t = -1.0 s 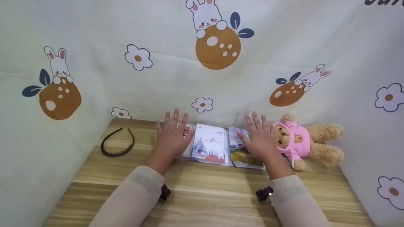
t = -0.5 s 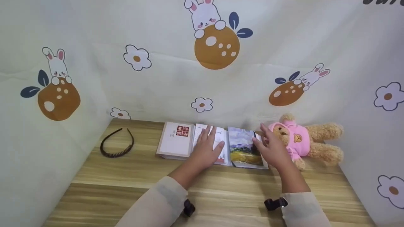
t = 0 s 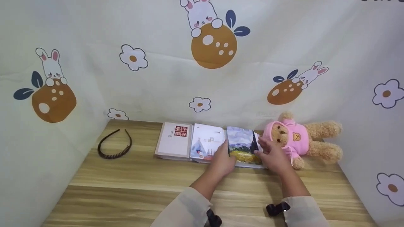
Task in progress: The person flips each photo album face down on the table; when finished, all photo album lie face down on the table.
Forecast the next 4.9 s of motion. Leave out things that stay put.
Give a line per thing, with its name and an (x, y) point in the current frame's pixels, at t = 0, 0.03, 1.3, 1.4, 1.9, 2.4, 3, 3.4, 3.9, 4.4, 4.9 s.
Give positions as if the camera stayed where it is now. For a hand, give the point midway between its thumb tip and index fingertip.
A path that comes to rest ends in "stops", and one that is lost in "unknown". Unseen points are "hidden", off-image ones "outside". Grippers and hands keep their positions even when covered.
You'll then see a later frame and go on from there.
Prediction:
green photo album with landscape painting cover: (244, 147) (244, 147) (248, 139) (248, 139) (249, 140) (246, 140) (245, 145) stops
left hand: (226, 148) (227, 149) (241, 142) (242, 142) (244, 144) (246, 154) (245, 157) (230, 142) (187, 132) (189, 136) (190, 142)
right hand: (255, 146) (254, 147) (250, 134) (251, 134) (254, 136) (256, 142) (257, 150) (247, 141) (223, 132) (218, 141) (213, 146)

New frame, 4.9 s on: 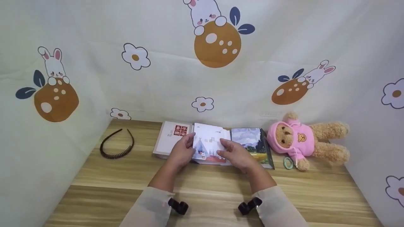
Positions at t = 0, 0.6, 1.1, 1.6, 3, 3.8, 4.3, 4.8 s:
light blue photo album with tent cover: (210, 143) (211, 134) (213, 136) (214, 135) (211, 143) stops
left hand: (193, 143) (204, 131) (208, 137) (209, 136) (202, 145) (153, 134) (152, 142) (156, 131)
right hand: (216, 147) (213, 137) (217, 136) (217, 135) (218, 142) (178, 143) stops

